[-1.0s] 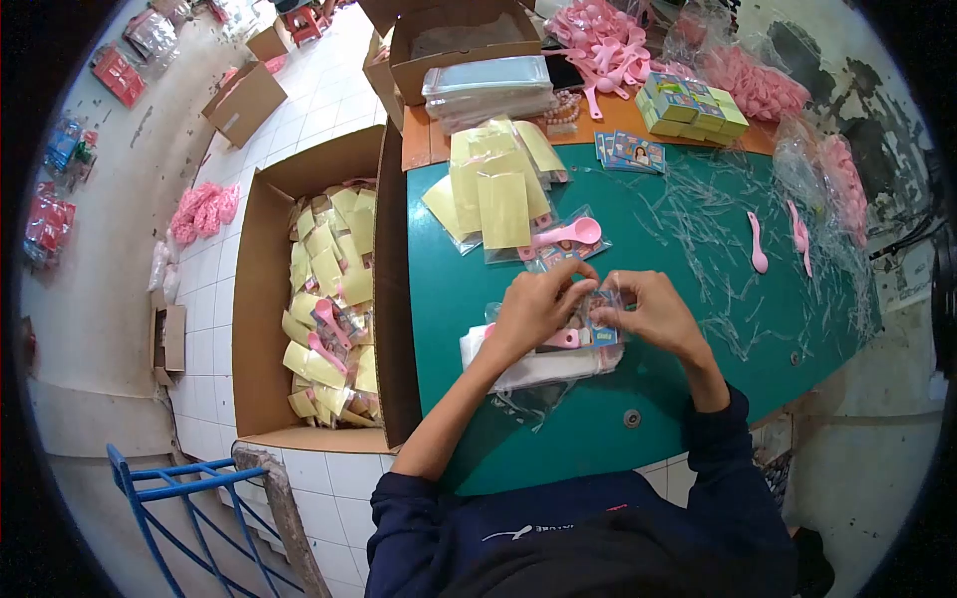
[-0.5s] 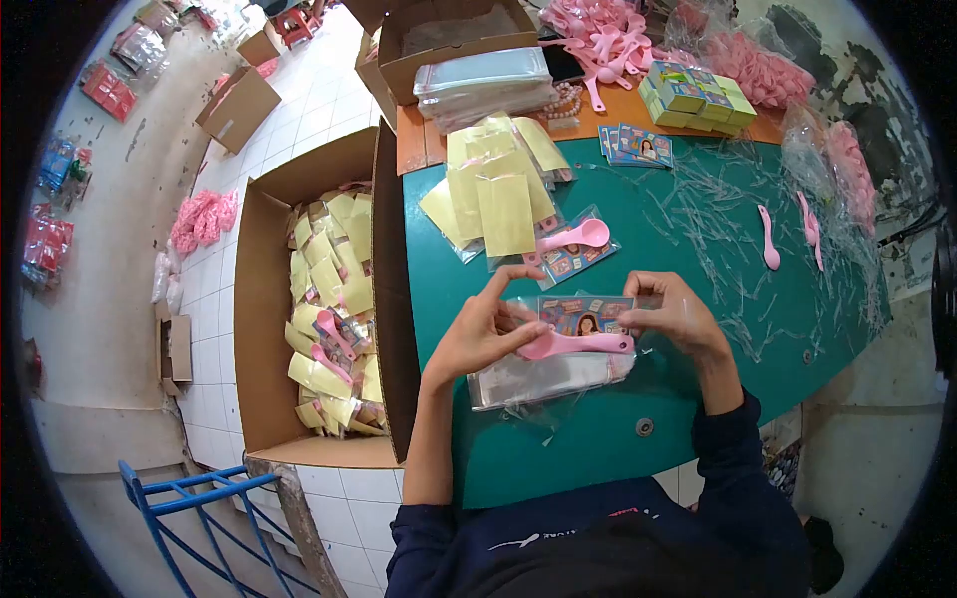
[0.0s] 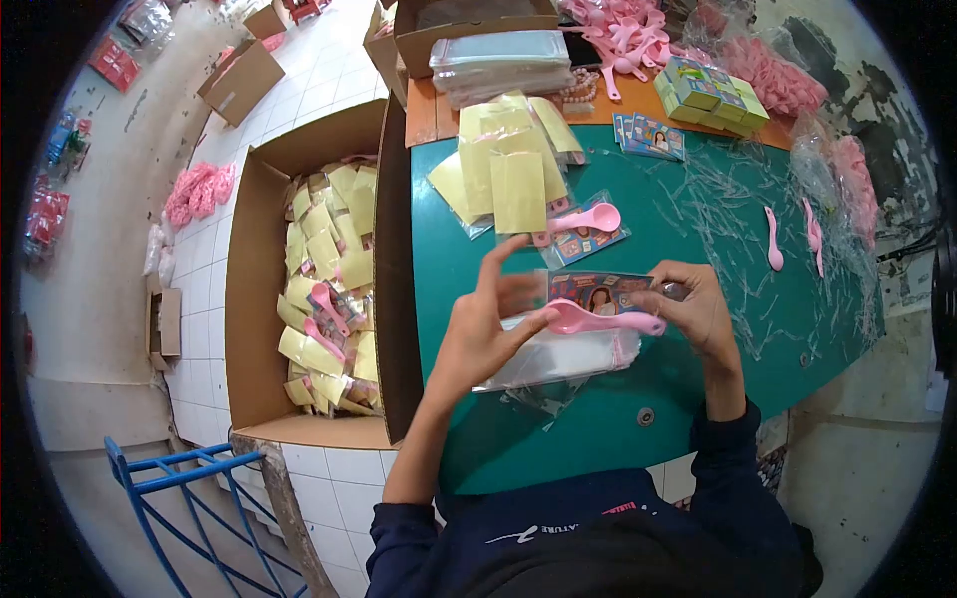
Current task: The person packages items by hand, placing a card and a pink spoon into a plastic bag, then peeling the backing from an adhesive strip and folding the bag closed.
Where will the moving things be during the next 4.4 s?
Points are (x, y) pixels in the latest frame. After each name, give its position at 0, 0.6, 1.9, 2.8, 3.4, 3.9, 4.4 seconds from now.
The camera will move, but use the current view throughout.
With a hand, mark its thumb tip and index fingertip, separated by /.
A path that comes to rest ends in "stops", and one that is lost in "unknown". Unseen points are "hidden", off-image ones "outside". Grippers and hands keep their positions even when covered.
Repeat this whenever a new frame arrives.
clear bag with card and pink spoon: (595, 302) (546, 336) (536, 348) (533, 353) (536, 345) (544, 357) (539, 359)
left hand: (547, 305)/(520, 241) (522, 373)/(483, 325) (527, 413)/(487, 364) (522, 422)/(483, 370) (521, 422)/(534, 410) (528, 415)/(531, 405) (540, 418)/(534, 412)
right hand: (636, 296)/(643, 294) (566, 412)/(544, 374) (626, 450)/(623, 434) (545, 457)/(538, 443) (676, 354)/(673, 312) (588, 410)/(588, 394) (580, 393)/(588, 380)

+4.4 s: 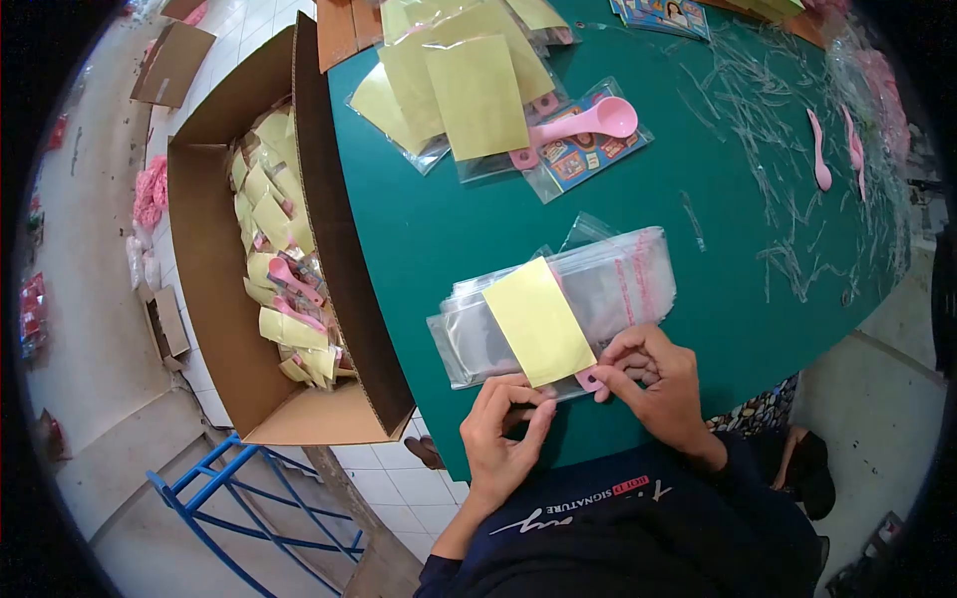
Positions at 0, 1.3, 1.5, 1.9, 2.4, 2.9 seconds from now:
clear bag with card and pink spoon: (541, 327) (529, 341) (532, 344) (534, 344) (520, 358) (401, 133)
left hand: (550, 403)/(541, 397) (531, 412)/(516, 395) (530, 403)/(489, 377) (537, 395)/(490, 358) (516, 401)/(466, 358) (549, 279)/(526, 245)
right hand: (598, 374)/(608, 358) (598, 385)/(568, 360) (601, 392)/(563, 369) (593, 395)/(542, 385) (595, 401)/(550, 380) (841, 197)/(839, 181)

